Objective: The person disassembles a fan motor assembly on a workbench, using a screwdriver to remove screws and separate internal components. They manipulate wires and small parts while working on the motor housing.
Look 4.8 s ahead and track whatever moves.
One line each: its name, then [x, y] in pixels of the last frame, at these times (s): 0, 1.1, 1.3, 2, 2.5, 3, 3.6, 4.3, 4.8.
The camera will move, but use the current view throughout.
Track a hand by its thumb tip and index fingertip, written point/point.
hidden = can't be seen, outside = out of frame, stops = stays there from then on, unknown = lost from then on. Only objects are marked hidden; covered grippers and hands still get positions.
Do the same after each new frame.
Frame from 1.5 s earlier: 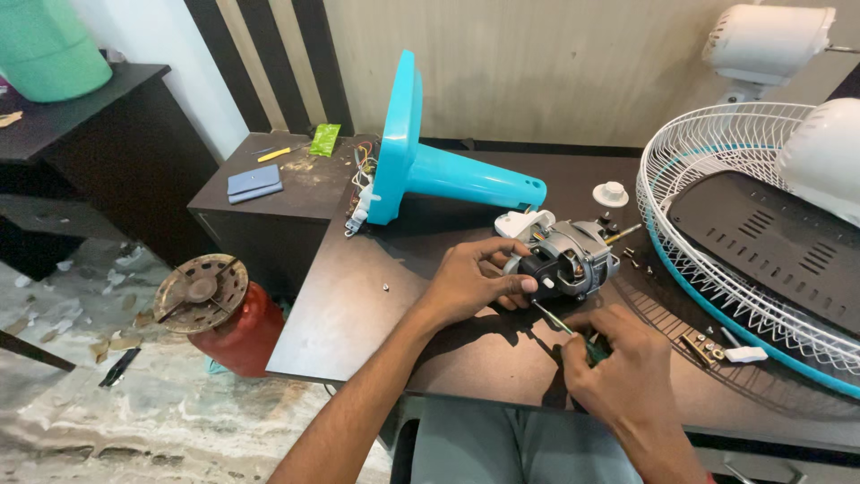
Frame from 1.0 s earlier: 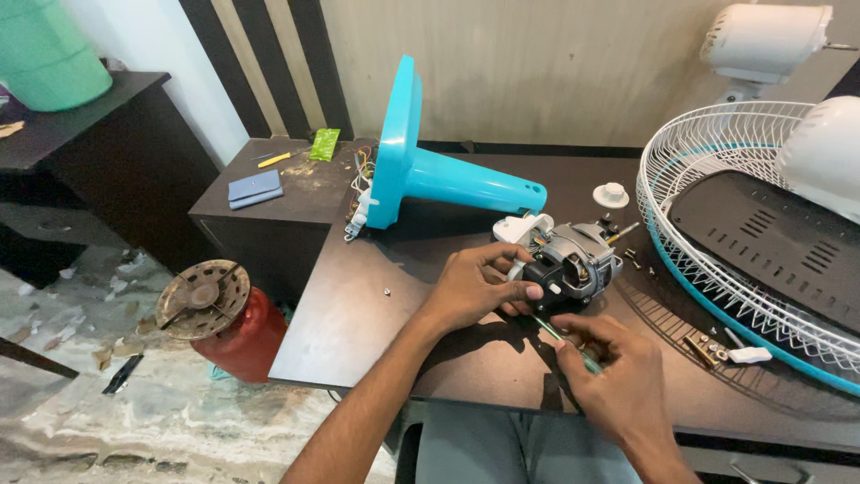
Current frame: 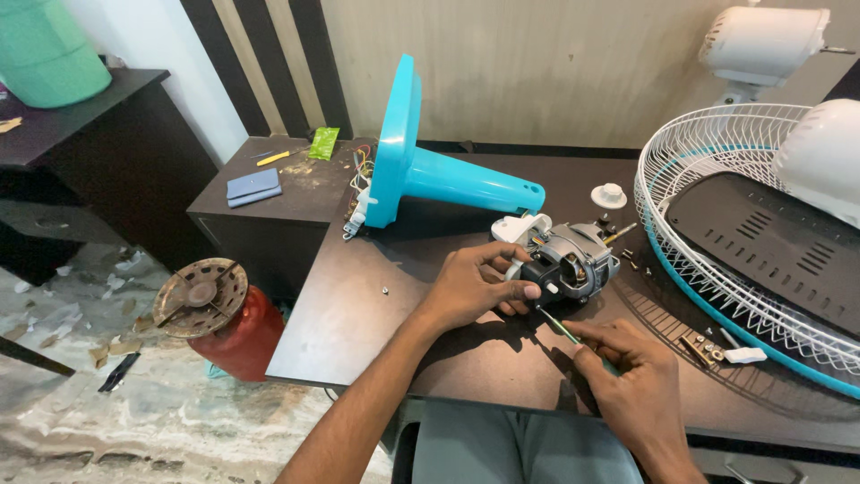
green-handled screwdriver: [586, 351] [566, 332] [576, 345] [574, 341] [577, 341] [580, 345] [579, 346] [584, 344] [589, 345]
right hand: [578, 350]/[568, 326] [585, 356]/[568, 323] [566, 349]/[569, 319] [564, 350]/[569, 324] [570, 334]/[576, 318] [566, 348]/[575, 318] [572, 340]/[576, 322] [569, 343]/[580, 324] [576, 342]/[596, 318]

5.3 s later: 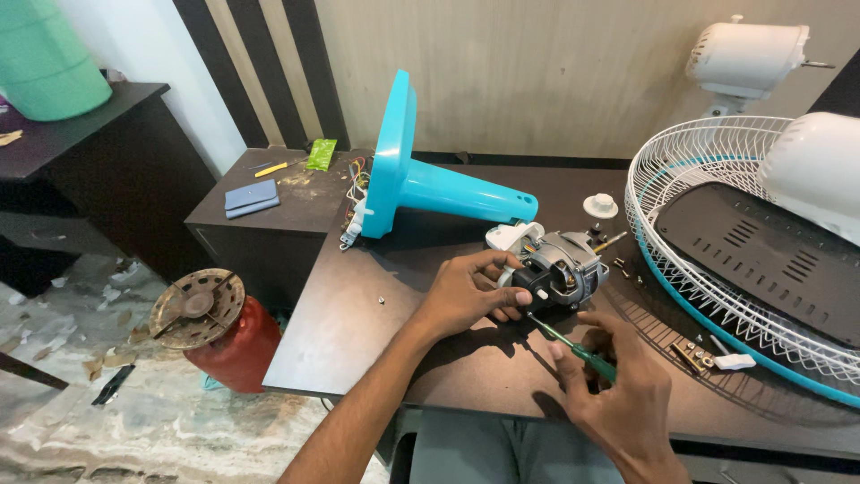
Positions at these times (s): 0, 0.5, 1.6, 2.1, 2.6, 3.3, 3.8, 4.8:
green-handled screwdriver: [580, 352] [584, 356] [580, 351] [583, 356] [583, 356] [582, 354] [575, 350] [530, 358]
right hand: [557, 349]/[585, 325] [569, 349]/[597, 317] [565, 352]/[583, 321] [570, 352]/[574, 342] [569, 354]/[572, 342] [567, 356]/[576, 326] [556, 349]/[564, 328] [511, 350]/[513, 327]

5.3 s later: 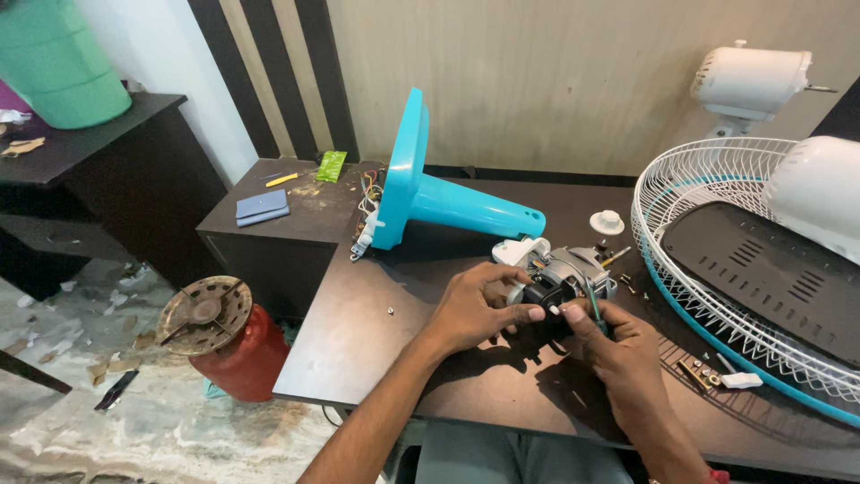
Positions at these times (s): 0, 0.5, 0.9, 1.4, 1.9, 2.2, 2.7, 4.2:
green-handled screwdriver: [597, 312] [603, 308] [596, 313] [603, 308] [619, 323] [611, 328] [611, 330] [571, 355]
small silver screw: hidden hidden hidden hidden hidden [359, 320] hidden [389, 320]
left hand: [535, 316]/[520, 286] [548, 324]/[533, 285] [558, 329]/[532, 282] [550, 330]/[553, 317] [407, 310]/[400, 309] [379, 315]/[374, 303] [388, 320]/[384, 308] [533, 345]/[552, 267]
right hand: [576, 314]/[564, 316] [586, 310]/[571, 314] [580, 317]/[567, 326] [589, 315]/[572, 317] [627, 303]/[586, 303] [620, 302]/[582, 308] [616, 302]/[580, 309] [532, 346]/[574, 366]

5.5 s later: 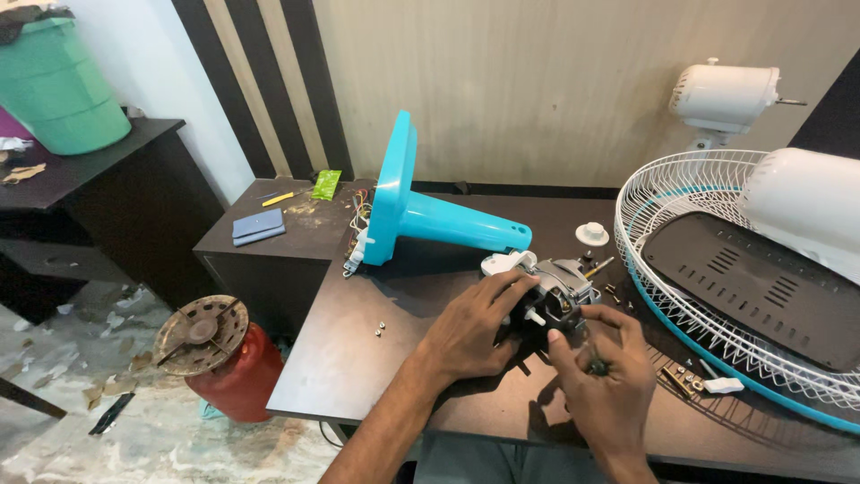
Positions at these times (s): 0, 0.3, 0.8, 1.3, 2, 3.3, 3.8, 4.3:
green-handled screwdriver: [594, 358] [657, 358] [632, 343] [614, 349] [612, 347] [556, 328] [567, 331] [607, 336]
black gearbox cover plate: [564, 319] [598, 323] [568, 353] [530, 353] [397, 349] stops
left hand: [516, 339]/[532, 278] [521, 354]/[536, 279] [571, 396]/[540, 299] [539, 391]/[527, 305] [415, 363]/[393, 329] [522, 327]/[505, 285] stops
right hand: [555, 341]/[573, 369] [600, 335]/[593, 317] [595, 342]/[601, 360] [567, 359]/[603, 380] [560, 346]/[594, 376] [543, 330]/[542, 325] [550, 334]/[549, 339] [581, 341]/[588, 361]

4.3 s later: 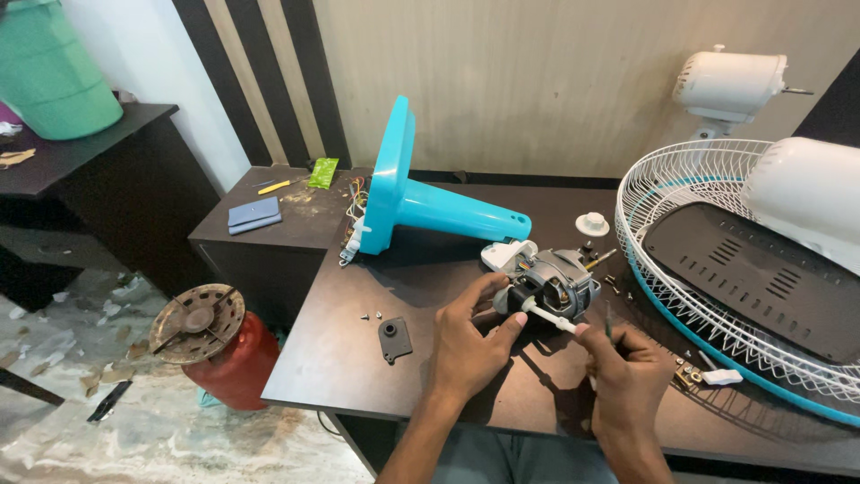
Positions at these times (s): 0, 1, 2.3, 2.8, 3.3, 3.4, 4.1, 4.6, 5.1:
green-handled screwdriver: [609, 327] [593, 322] [635, 333] [665, 379] [663, 379] [673, 381] [557, 330] [540, 331] [607, 353]
white plastic shaft: [551, 316] [547, 311] [576, 316] [630, 339] [653, 348] [656, 348] stops
small white gear: hidden hidden [528, 302] [528, 302] [528, 302] [528, 302] [528, 302] [548, 318] [566, 332]
right hand: [583, 331]/[590, 351] [576, 327]/[578, 334] [610, 340]/[608, 336] [647, 371]/[659, 359] [657, 387]/[679, 370] [656, 391]/[677, 371] [542, 332]/[546, 306] [533, 329]/[536, 305] [574, 350]/[574, 345]

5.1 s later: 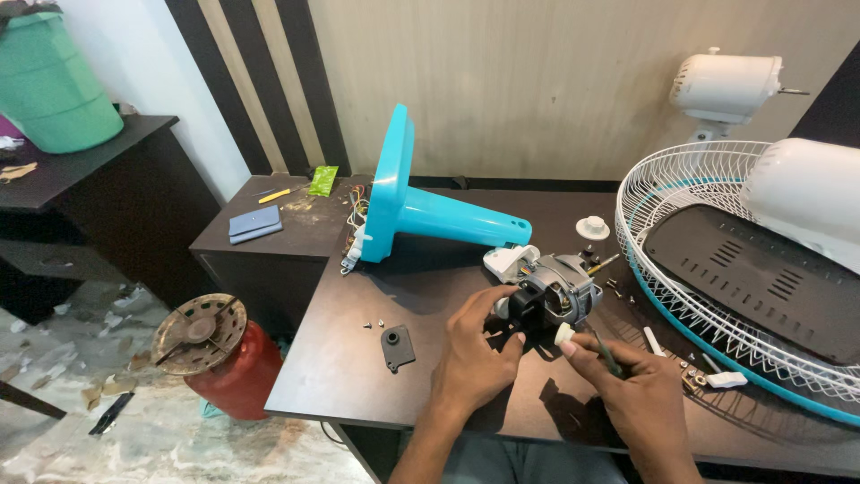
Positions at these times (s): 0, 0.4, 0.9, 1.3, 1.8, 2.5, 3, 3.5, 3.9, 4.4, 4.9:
green-handled screwdriver: [606, 355] [655, 359] [668, 372] [664, 376] [571, 353] [582, 351] [609, 320] [648, 268] [620, 300] [581, 292] [592, 303]
small white gear: [564, 335] [591, 346] [637, 359] hidden hidden hidden hidden [645, 363] stops
left hand: [521, 334]/[514, 285] [520, 334]/[513, 284] [520, 332]/[514, 283] [521, 336]/[512, 286] [522, 334]/[508, 287] [502, 324]/[499, 287] [496, 308]/[494, 309] [492, 313]/[483, 293] [490, 303]/[488, 277] [501, 254]/[485, 212] [483, 247]/[479, 209]
right hand: [574, 352]/[573, 348] [606, 355]/[598, 360] [648, 382]/[661, 369] [638, 378]/[655, 364] [546, 364]/[559, 327] [564, 347]/[572, 335] [578, 322]/[592, 304] [615, 302]/[653, 239] [556, 319]/[612, 283] [508, 326]/[580, 272] [522, 334]/[594, 284]

